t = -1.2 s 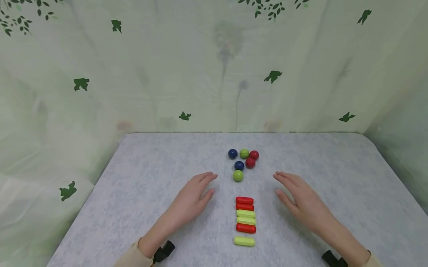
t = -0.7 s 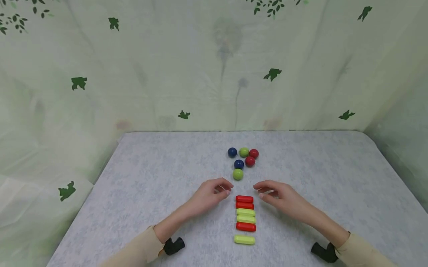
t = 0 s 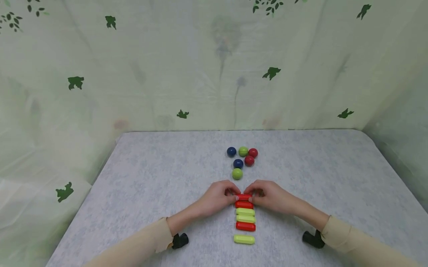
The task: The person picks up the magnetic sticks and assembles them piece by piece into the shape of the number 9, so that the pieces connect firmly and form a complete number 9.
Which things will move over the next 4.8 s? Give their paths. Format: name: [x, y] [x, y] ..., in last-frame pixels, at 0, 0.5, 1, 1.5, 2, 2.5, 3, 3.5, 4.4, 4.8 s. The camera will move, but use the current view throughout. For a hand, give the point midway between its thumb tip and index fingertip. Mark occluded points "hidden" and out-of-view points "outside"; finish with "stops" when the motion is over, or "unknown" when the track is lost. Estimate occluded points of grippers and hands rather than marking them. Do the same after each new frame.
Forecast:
red magnetic stick: [244, 197] [243, 186] [242, 179] [243, 178] [243, 178] [244, 177] [243, 177] [246, 171] stops
red magnetic ball: [249, 161] [249, 161] [249, 161] [249, 161] [256, 171] [256, 176] [257, 175] [259, 171] stops
left hand: [233, 196] [232, 185] [233, 178] [233, 178] [233, 178] [232, 171] [235, 167] [228, 169] [238, 198] [241, 203]
right hand: [241, 197] [238, 187] [241, 178] [242, 163] [246, 172] [247, 177] [248, 177] [250, 171] stops

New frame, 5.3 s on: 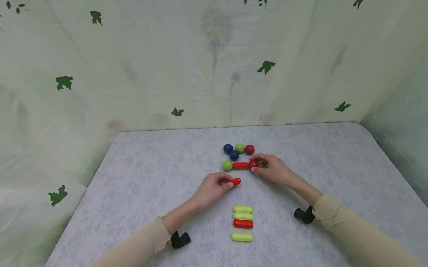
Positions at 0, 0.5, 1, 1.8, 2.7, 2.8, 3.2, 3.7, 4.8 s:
red magnetic stick: [234, 183] [227, 176] [227, 178] stops
blue magnetic ball: [228, 149] [228, 149] [228, 149] [228, 149] [223, 150] [222, 151] [219, 165] [224, 190] [225, 191]
left hand: [227, 183] [220, 175] [218, 178] [213, 157] [220, 149] [218, 150] [215, 164] [219, 189] [219, 190]
right hand: [245, 165] [245, 165] [245, 166] [244, 165] [244, 166] [244, 166] [244, 166] [244, 165] [218, 181]

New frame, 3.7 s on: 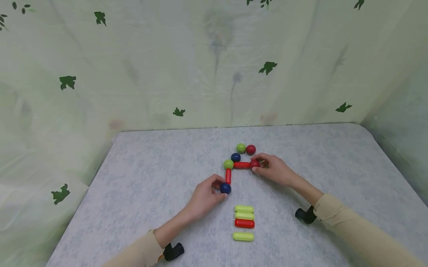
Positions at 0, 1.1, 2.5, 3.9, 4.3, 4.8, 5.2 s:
yellow-green magnetic stick: [244, 209] [244, 209] [244, 209] [242, 189] stops
yellow-green magnetic stick: [245, 216] [245, 216] [245, 216] [245, 216] [243, 216] [246, 210] [256, 185]
right hand: [245, 165] [219, 180] [236, 208] [241, 190] [236, 214] [237, 210] [248, 184]

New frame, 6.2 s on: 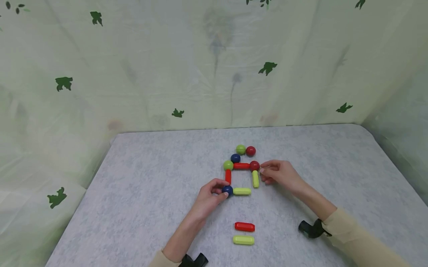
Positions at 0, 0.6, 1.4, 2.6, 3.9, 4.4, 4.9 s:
red magnetic stick: [245, 227] [245, 227] [245, 227] [245, 227] [245, 227] [245, 227] [249, 216]
red magnetic ball: [251, 151] [251, 151] [263, 160] [257, 192] stops
right hand: [255, 168] [245, 149] [255, 161] [248, 182] [252, 180] [240, 224] [241, 219]

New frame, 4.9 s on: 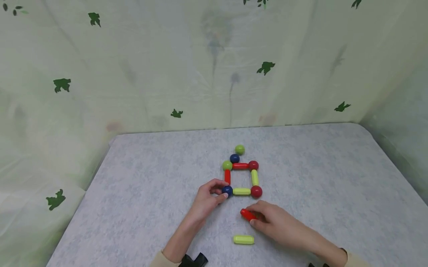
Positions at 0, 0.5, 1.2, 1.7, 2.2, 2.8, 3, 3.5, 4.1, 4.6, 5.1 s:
red magnetic stick: [249, 216] [260, 207] stops
green magnetic ball: [240, 150] [240, 150] [240, 150] [240, 150] [240, 150] [244, 146] [248, 145] [258, 170] [268, 214] [260, 224] [261, 224]
right hand: [240, 219] [253, 207] [256, 196] [254, 158] [235, 148] [237, 147] [241, 147] [251, 170] [259, 214] [249, 226] [251, 223]

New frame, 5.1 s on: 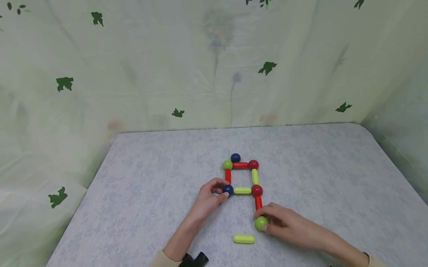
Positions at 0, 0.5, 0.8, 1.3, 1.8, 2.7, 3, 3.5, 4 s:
yellow-green magnetic stick: [244, 239] [244, 239] [246, 239] [243, 227] [244, 223] stops
left hand: [223, 189] [223, 197] [239, 228] [239, 230] [240, 225] [217, 163] [226, 154] [229, 152] unknown

